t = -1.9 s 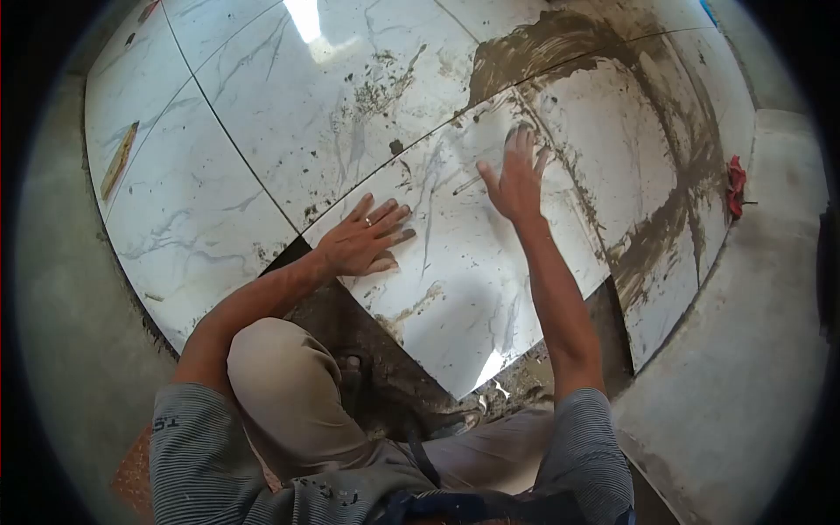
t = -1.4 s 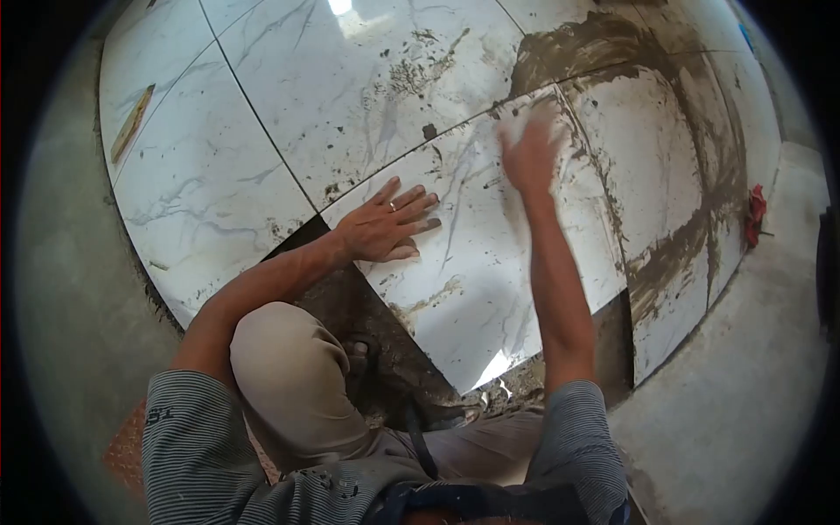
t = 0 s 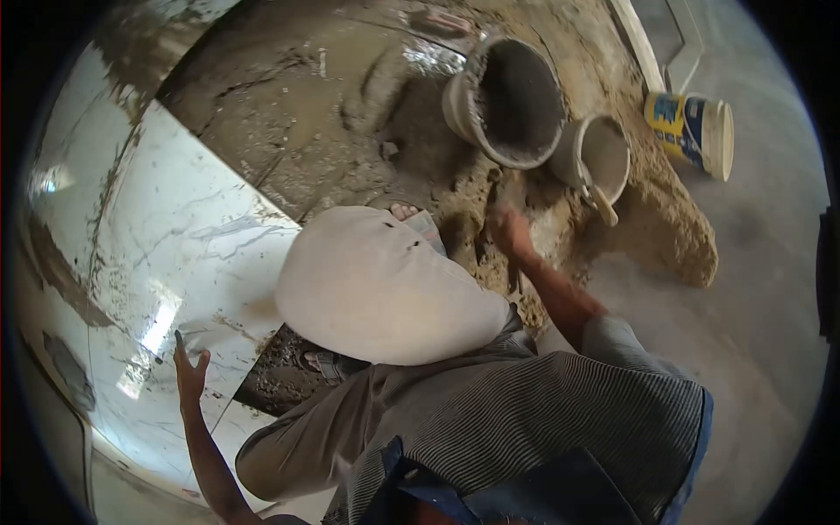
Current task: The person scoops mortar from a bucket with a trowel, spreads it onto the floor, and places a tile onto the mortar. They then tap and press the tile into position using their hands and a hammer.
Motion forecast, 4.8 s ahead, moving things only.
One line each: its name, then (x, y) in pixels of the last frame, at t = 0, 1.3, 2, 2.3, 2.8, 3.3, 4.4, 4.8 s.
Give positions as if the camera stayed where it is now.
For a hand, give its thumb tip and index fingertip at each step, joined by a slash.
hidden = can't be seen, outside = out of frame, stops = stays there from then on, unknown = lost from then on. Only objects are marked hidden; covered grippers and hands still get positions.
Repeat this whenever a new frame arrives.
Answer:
wooden-handled trowel: hidden (467, 137) (46, 346) (57, 383) (67, 356) (66, 352) (76, 360) (79, 376)
left hand: (204, 350)/(176, 328) (192, 338)/(173, 326) (170, 349)/(139, 343) stops
right hand: (490, 217)/(490, 209) (458, 178)/(453, 121) unknown

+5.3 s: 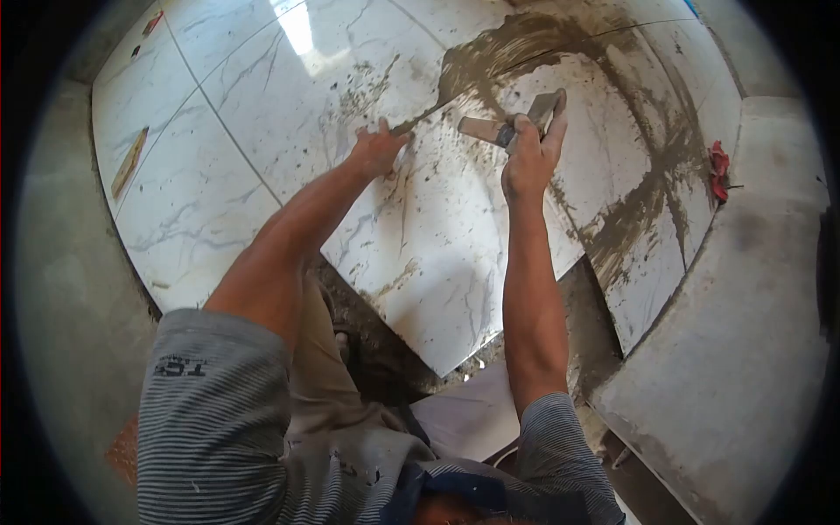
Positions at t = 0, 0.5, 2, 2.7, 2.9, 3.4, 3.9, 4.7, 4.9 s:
wooden-handled trowel: (512, 131) (506, 145) (382, 191) (351, 215) (345, 219) (343, 232) (406, 201) (449, 153) (471, 138)
left hand: (386, 168)/(407, 136) (338, 183)/(356, 136) (335, 183)/(348, 129) stops
right hand: (523, 117)/(554, 94) (520, 128)/(550, 107) (389, 172)/(423, 123) (354, 201)/(384, 147) (344, 203)/(371, 151) (344, 219)/(369, 165) (415, 180)/(448, 134) (459, 131)/(494, 99) (491, 111)/(528, 89)

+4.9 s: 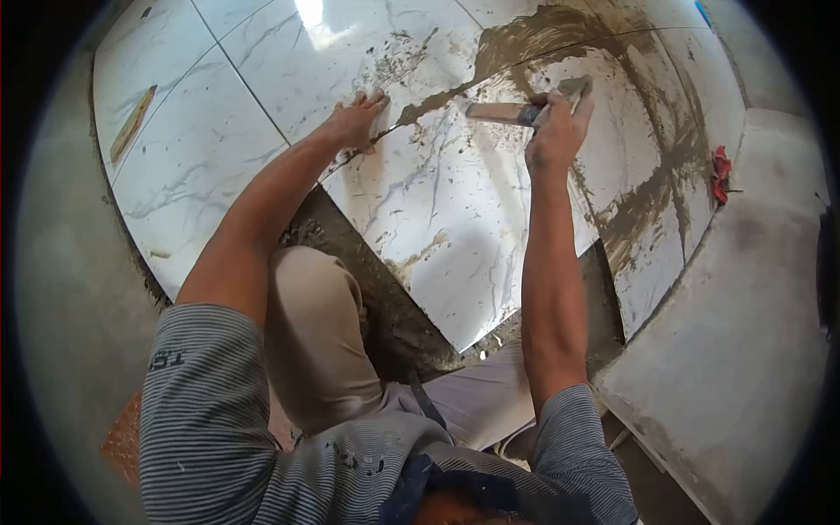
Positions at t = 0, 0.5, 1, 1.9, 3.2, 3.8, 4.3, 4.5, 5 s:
wooden-handled trowel: (530, 113) (561, 98) (559, 90) (523, 101) (548, 96) (521, 109) (503, 117) (496, 119) (510, 163)
right hand: (556, 91)/(585, 77) (584, 80)/(614, 75) (576, 69)/(598, 63) (550, 69)/(576, 56) (573, 77)/(591, 67) (546, 76)/(565, 65) (534, 88)/(549, 68) (520, 88)/(536, 72) (540, 144)/(538, 132)

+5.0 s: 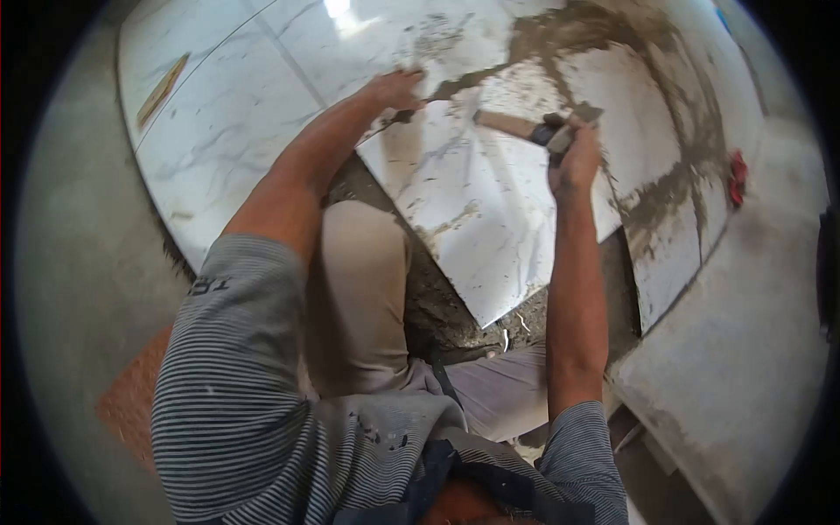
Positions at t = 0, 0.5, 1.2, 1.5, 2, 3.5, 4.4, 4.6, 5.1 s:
wooden-handled trowel: (543, 133) (674, 211) (679, 194) (669, 222) (657, 227) (655, 152) (619, 108) (605, 92) (530, 88)
left hand: (418, 104)/(418, 71) (520, 173)/(548, 143) (523, 181)/(552, 145) (527, 179)/(557, 145) (529, 179)/(559, 144) (527, 180)/(558, 146) (522, 178)/(550, 146) (530, 163)/(547, 143) (538, 153)/(539, 135)
right hand: (572, 116)/(570, 107) (701, 210)/(705, 192) (680, 193)/(683, 180) (691, 216)/(695, 204) (674, 222)/(683, 214) (660, 146)/(665, 138) (633, 94)/(636, 86) (623, 75)/(621, 69) (549, 58)/(547, 42)

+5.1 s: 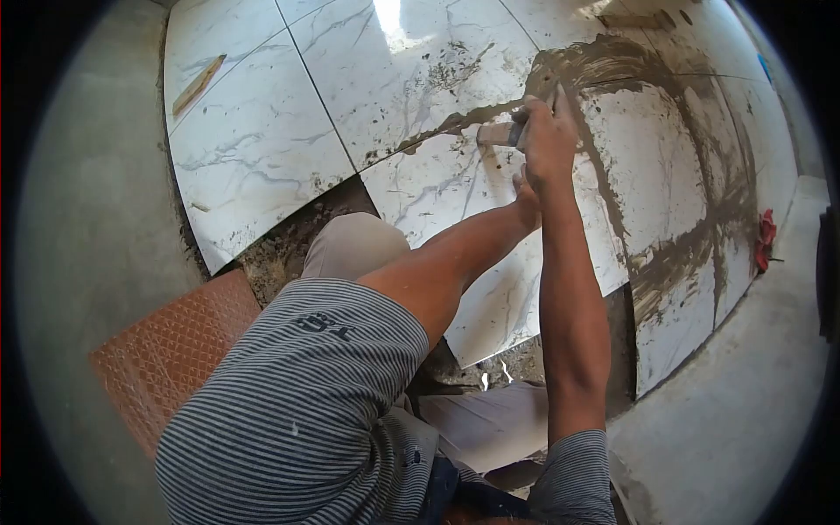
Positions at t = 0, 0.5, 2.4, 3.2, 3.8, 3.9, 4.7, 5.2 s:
wooden-handled trowel: (517, 130) (479, 138) (421, 174) (505, 193) (451, 175) (449, 169) (442, 173) (532, 177)
left hand: (548, 197)/(552, 179) (516, 217)/(534, 198) (388, 154)/(402, 102) (389, 152)/(405, 100) (388, 153)/(403, 103) (388, 153)/(402, 103) (379, 159)/(402, 106) (381, 160)/(407, 104)
right hand: (536, 96)/(544, 77) (491, 108)/(513, 85) (437, 140)/(459, 114) (528, 166)/(551, 145) (471, 138)/(489, 119) (465, 134)/(484, 115) (463, 143)/(490, 118) (561, 152)/(581, 135)

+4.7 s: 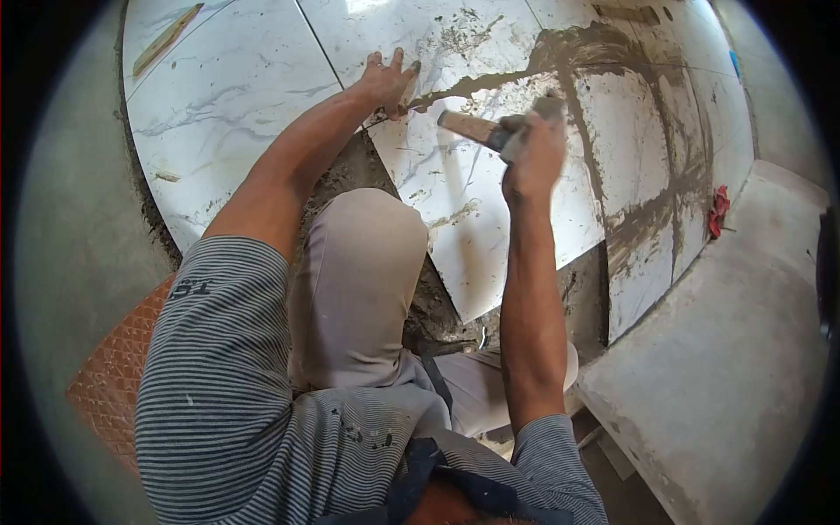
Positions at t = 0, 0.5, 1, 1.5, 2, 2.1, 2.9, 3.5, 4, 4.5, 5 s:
wooden-handled trowel: (500, 136) (566, 148) (628, 208) (631, 221) (626, 185) (618, 170) (653, 190) (660, 227) (664, 229) (655, 168) (623, 146)
right hand: (533, 113)/(546, 94) (597, 132)/(608, 120) (656, 199)/(657, 193) (654, 216)/(655, 206) (648, 178)/(652, 167) (639, 161)/(643, 153) (653, 191)/(660, 180) (663, 223)/(668, 215) (666, 227)/(672, 219) (658, 166)/(664, 155) (624, 150)/(632, 132)

